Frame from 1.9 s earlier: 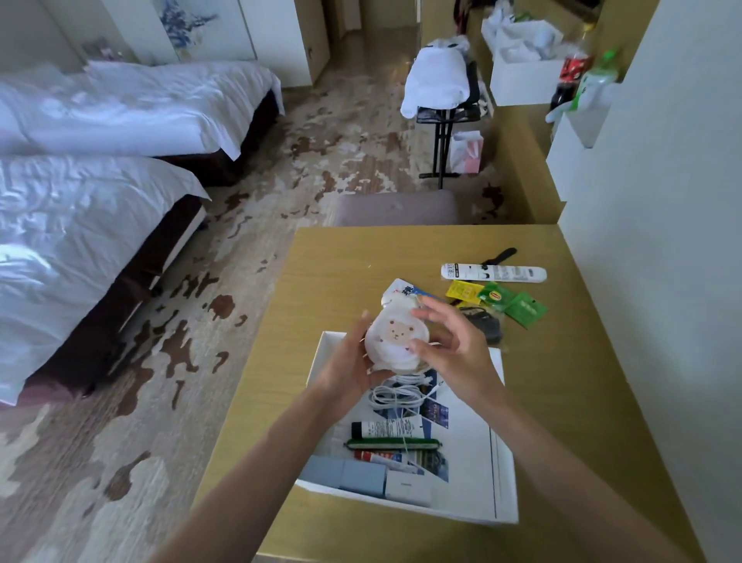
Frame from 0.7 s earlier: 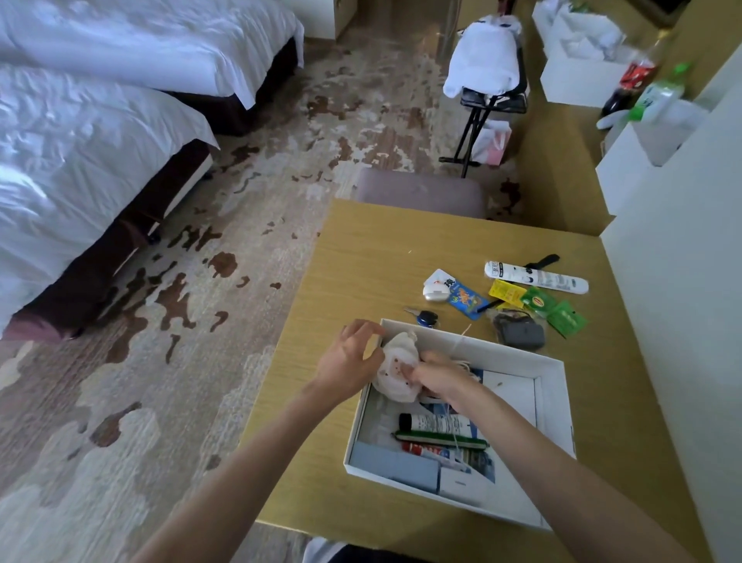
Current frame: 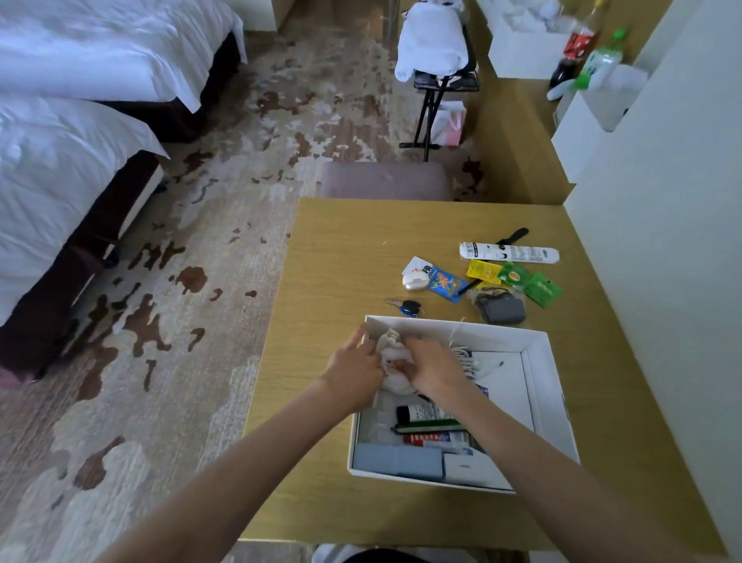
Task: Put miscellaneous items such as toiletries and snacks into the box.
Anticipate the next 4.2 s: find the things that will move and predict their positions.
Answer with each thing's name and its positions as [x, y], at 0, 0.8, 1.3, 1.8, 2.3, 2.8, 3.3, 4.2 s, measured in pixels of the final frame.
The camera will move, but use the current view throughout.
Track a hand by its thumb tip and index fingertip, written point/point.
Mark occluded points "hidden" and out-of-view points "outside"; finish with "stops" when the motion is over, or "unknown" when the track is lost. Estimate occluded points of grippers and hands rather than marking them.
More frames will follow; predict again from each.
keys with brown charm: [409, 308] [409, 308] [417, 307] [400, 301] [384, 277] [409, 348] [413, 401] [393, 405]
white earbud case: [415, 280] [415, 280] [415, 280] [415, 280] [429, 273] [470, 359] [451, 417] [431, 431]
left hand: [371, 375]/[382, 356] [400, 292]/[399, 302] [413, 304]/[418, 296] [398, 299]/[395, 292] [380, 264]/[385, 266] [412, 347]/[411, 347] [406, 396]/[414, 377] [434, 281]/[441, 280]
right hand: [395, 354]/[398, 351] [454, 301]/[448, 292] [450, 301]/[447, 296] [424, 282]/[416, 264] [423, 283]/[425, 266] [463, 376]/[459, 341] [449, 429]/[441, 406] [503, 294]/[496, 286]

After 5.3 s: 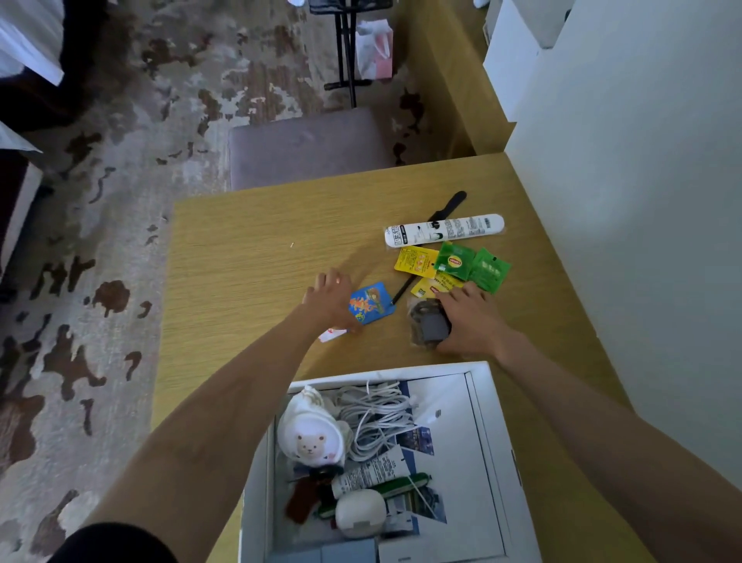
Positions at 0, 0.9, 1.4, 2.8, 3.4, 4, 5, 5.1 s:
blue snack packet: [363, 308] [357, 366] [361, 380] [366, 485] [338, 520] stops
dark gray power adapter: [430, 322] [462, 417] [454, 439] [439, 422] stops
yellow tea bag: [416, 261] [416, 261] [416, 261] [416, 261] [416, 261] [416, 261] [398, 301] [403, 300]
yellow tea bag: [434, 286] [434, 286] [434, 286] [434, 286] [434, 286] [435, 291] [477, 330] [482, 313]
left hand: [357, 329]/[345, 285] [351, 392]/[333, 385] [352, 406]/[337, 398] [350, 494]/[346, 456] [341, 345]/[348, 330] [411, 300]/[415, 279] [407, 294]/[397, 276] [407, 286]/[400, 288]
right hand: [434, 342]/[438, 294] [432, 427]/[452, 393] [432, 431]/[477, 409] [389, 484]/[396, 487] [451, 355]/[442, 348] [446, 329]/[442, 297] [482, 330]/[497, 306] [493, 313]/[496, 294]

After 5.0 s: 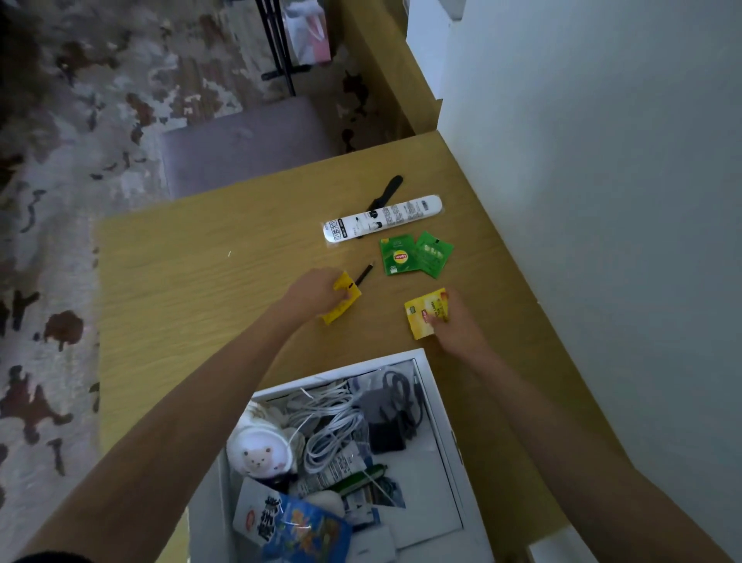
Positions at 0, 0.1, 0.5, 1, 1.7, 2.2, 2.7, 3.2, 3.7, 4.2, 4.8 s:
yellow tea bag: [342, 297] [344, 296] [339, 355] hidden hidden hidden hidden hidden hidden hidden hidden
yellow tea bag: [427, 313] [426, 298] [380, 348] [376, 460] [426, 511] [423, 504] stops
green tea bag: [399, 255] [399, 255] [399, 255] [399, 255] [399, 255] [399, 255] [399, 255] [412, 277] [416, 280] [415, 297] [343, 374]
green tea bag: [431, 254] [431, 254] [431, 254] [431, 254] [431, 254] [431, 254] [431, 254] [452, 285] [466, 342] [467, 316] [376, 390]
left hand: [348, 289]/[338, 272] [344, 282]/[340, 285] [348, 319]/[356, 335] [354, 438]/[357, 451] [361, 486]/[379, 482] [351, 357]/[370, 353] [404, 288]/[408, 262] [405, 290]/[416, 262] [415, 291]/[411, 271] [413, 301]/[415, 301] [334, 411]/[331, 430]
right hand: [427, 314]/[441, 288] [431, 297]/[433, 277] [385, 350]/[388, 310] [377, 452]/[369, 428] [422, 482]/[409, 469] [425, 382]/[412, 359] [431, 296]/[434, 261] [454, 295]/[460, 284] [460, 342]/[470, 304] [457, 320]/[469, 294] [342, 423]/[349, 334]

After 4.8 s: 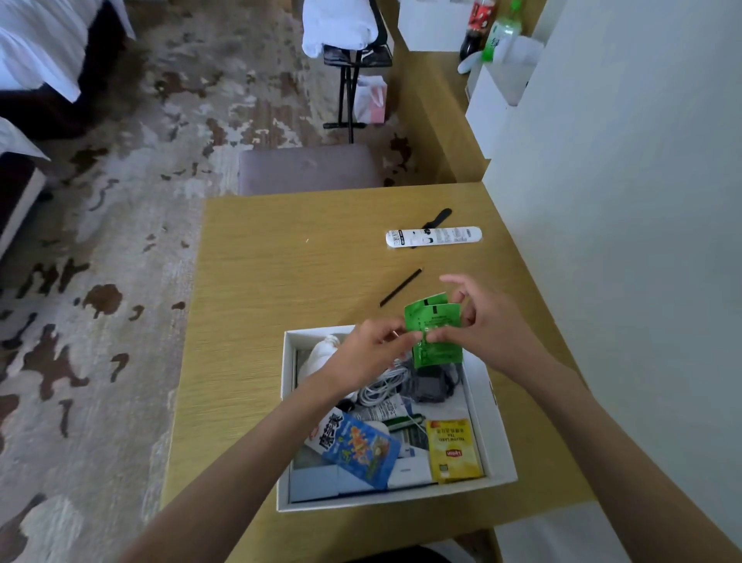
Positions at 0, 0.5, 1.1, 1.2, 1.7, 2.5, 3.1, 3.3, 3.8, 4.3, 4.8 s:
green tea bag: [422, 311] [420, 349] [452, 396] [452, 414] [456, 450] stops
thin black pen: [401, 287] [401, 287] [401, 287] [401, 287] [401, 287] [414, 279] [423, 259] [410, 277] [371, 427] [383, 423] [381, 398]
long white toothbrush case: [434, 237] [434, 237] [434, 237] [434, 237] [434, 237] [434, 237] [441, 254] [469, 258] [438, 353] [436, 372] [428, 408]
left hand: [416, 331]/[410, 347] [433, 355]/[448, 361] [432, 393]/[424, 395] [421, 384]/[417, 385] [416, 336]/[416, 341] [402, 287]/[396, 278] [402, 273]/[406, 269] [388, 297]/[400, 283] [344, 427]/[359, 419] [359, 416]/[359, 405] [315, 421]/[329, 391]
right hand: [425, 336]/[435, 279] [442, 342]/[420, 310] [446, 388]/[450, 381] [441, 409]/[445, 399] [447, 427]/[437, 409] [447, 263]/[445, 253] [440, 270]/[445, 255] [454, 261]/[463, 244] [438, 361]/[421, 335] [435, 386]/[420, 364] [431, 426]/[412, 405]

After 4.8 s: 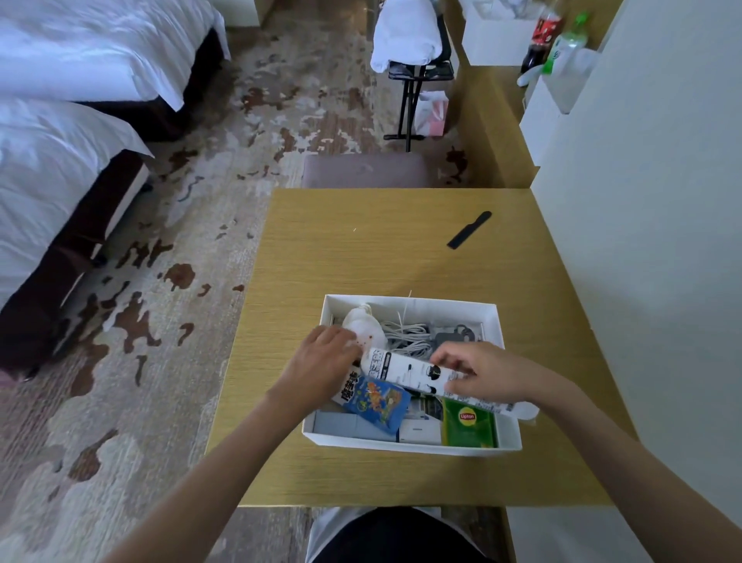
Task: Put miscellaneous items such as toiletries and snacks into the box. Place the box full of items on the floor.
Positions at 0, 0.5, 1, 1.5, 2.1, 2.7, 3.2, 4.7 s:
thin black pen: [402, 362] [403, 342] [404, 323] stops
long white toothbrush case: [446, 383] [397, 427] stops
black comb: [470, 230] [470, 230] [470, 230] [485, 251] [470, 236] [417, 342] stops
white cardboard box: [412, 375] [412, 375] [411, 381] [410, 333] [413, 317] [409, 317] [411, 321] outside
left hand: [342, 373]/[357, 349] [325, 322]/[330, 308] [387, 296]/[381, 297] [384, 263]/[373, 266] [375, 258]/[375, 251] [333, 315]/[326, 290] [325, 324]/[324, 315] outside
right hand: [443, 387]/[428, 368] [379, 400]/[370, 387] [465, 263]/[454, 248] [478, 253]/[469, 247] [472, 228]/[464, 223] [419, 302]/[405, 287] [478, 326]/[486, 309] [9, 383]/[8, 384]

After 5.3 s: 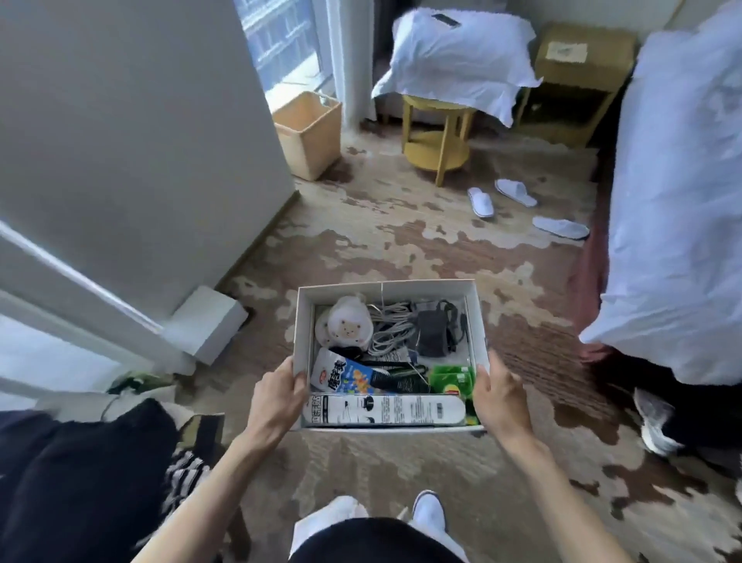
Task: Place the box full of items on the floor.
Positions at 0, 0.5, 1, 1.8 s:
white cardboard box: [388, 355] [249, 287] [172, 240] [167, 282]
left hand: [300, 372]/[304, 376] [188, 334]/[198, 337] [125, 284]/[133, 287] [139, 320]/[142, 322]
right hand: [485, 369]/[484, 355] [310, 255]/[304, 246] [224, 209]/[219, 209] [202, 253]/[198, 249]

